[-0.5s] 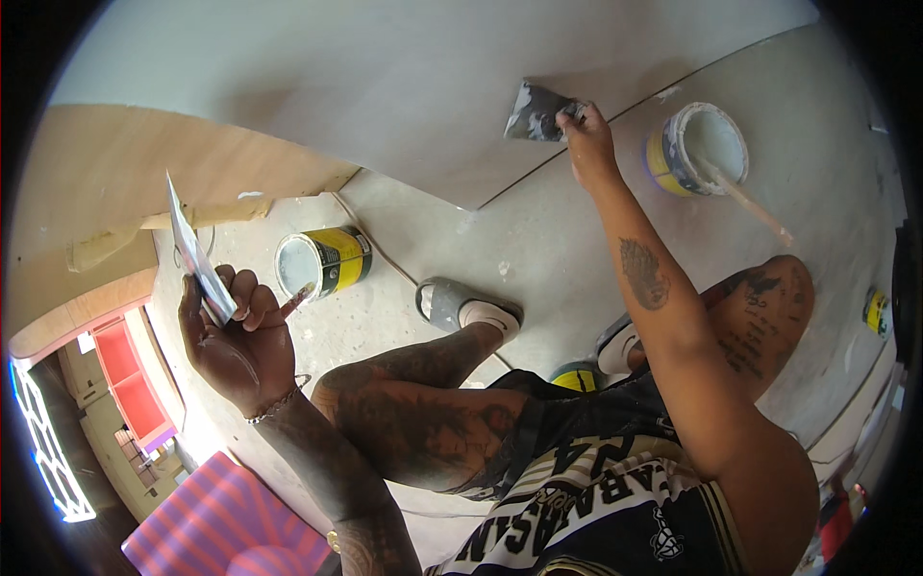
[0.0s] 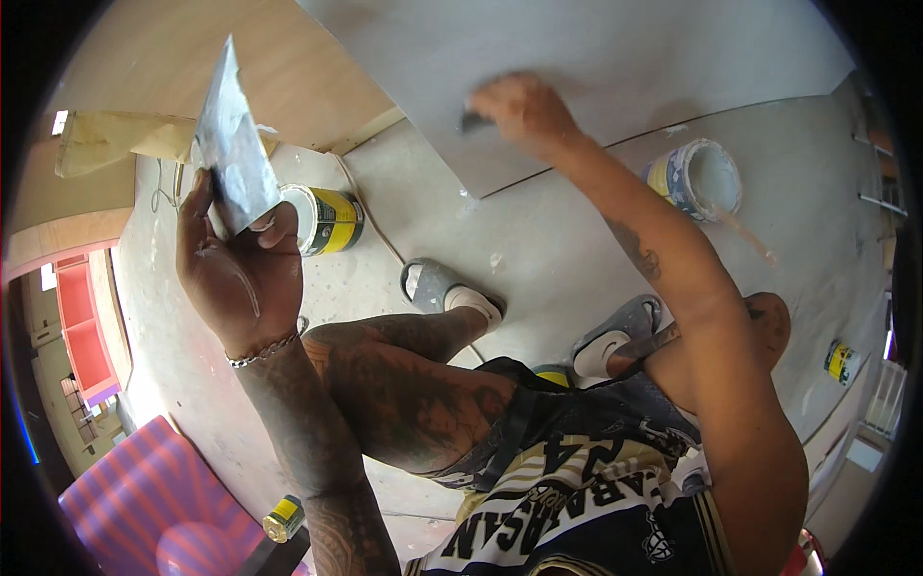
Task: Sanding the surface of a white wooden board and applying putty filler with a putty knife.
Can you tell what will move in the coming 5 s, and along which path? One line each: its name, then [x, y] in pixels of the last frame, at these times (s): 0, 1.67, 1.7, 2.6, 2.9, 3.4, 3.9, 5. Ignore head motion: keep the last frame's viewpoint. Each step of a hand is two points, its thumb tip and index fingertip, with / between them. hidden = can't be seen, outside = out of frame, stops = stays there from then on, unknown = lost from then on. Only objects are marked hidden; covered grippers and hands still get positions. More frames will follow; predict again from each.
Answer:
wide metal putty scraper: [234, 141] [253, 125] [261, 115] [241, 126] [276, 100] [229, 139] [262, 121] [286, 109]
small dark putty scraper: [475, 118] [585, 108] [578, 115] [612, 116] [468, 97] [616, 159] [460, 210] [613, 169]
left hand: [200, 183]/[223, 172] [228, 152]/[255, 130] [232, 145]/[259, 123] [215, 161]/[243, 136] [242, 138]/[270, 117] [208, 171]/[231, 152] [231, 148]/[256, 128] [244, 144]/[271, 123]
right hand: [493, 98]/[480, 88] [593, 115]/[599, 114] [589, 116]/[595, 115] [628, 119]/[629, 123] [490, 97]/[500, 85] [619, 166]/[626, 172] [447, 215]/[462, 204] [606, 181]/[605, 180]

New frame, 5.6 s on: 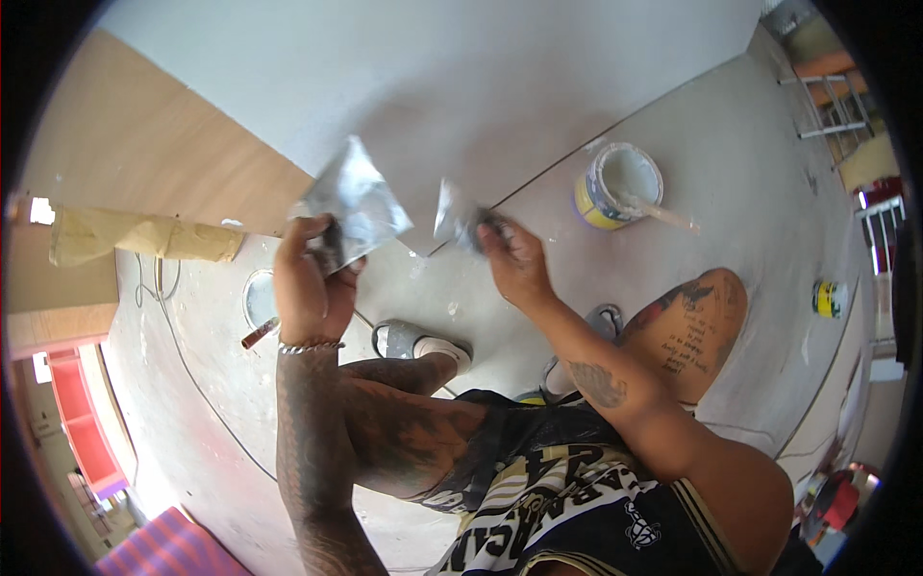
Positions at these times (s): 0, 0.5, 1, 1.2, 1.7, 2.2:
wide metal putty scraper: [352, 206] [418, 212] [541, 173] [581, 225] [581, 233] [570, 241]
small dark putty scraper: [461, 216] [553, 273] [625, 251] [638, 237] [662, 218] [664, 211]
wooden stirring stick: [662, 213] [662, 213] [654, 212] [669, 201] [678, 175] [679, 161]
left hand: [317, 219]/[326, 213] [381, 219]/[393, 200] [519, 159]/[522, 157] [565, 213]/[568, 210] [569, 221]/[570, 220] [555, 228]/[557, 226]
right hand: [484, 228]/[477, 215] [571, 275]/[564, 261] [646, 220]/[647, 221] [657, 195]/[659, 192] [667, 171]/[667, 176] [666, 152]/[664, 161]

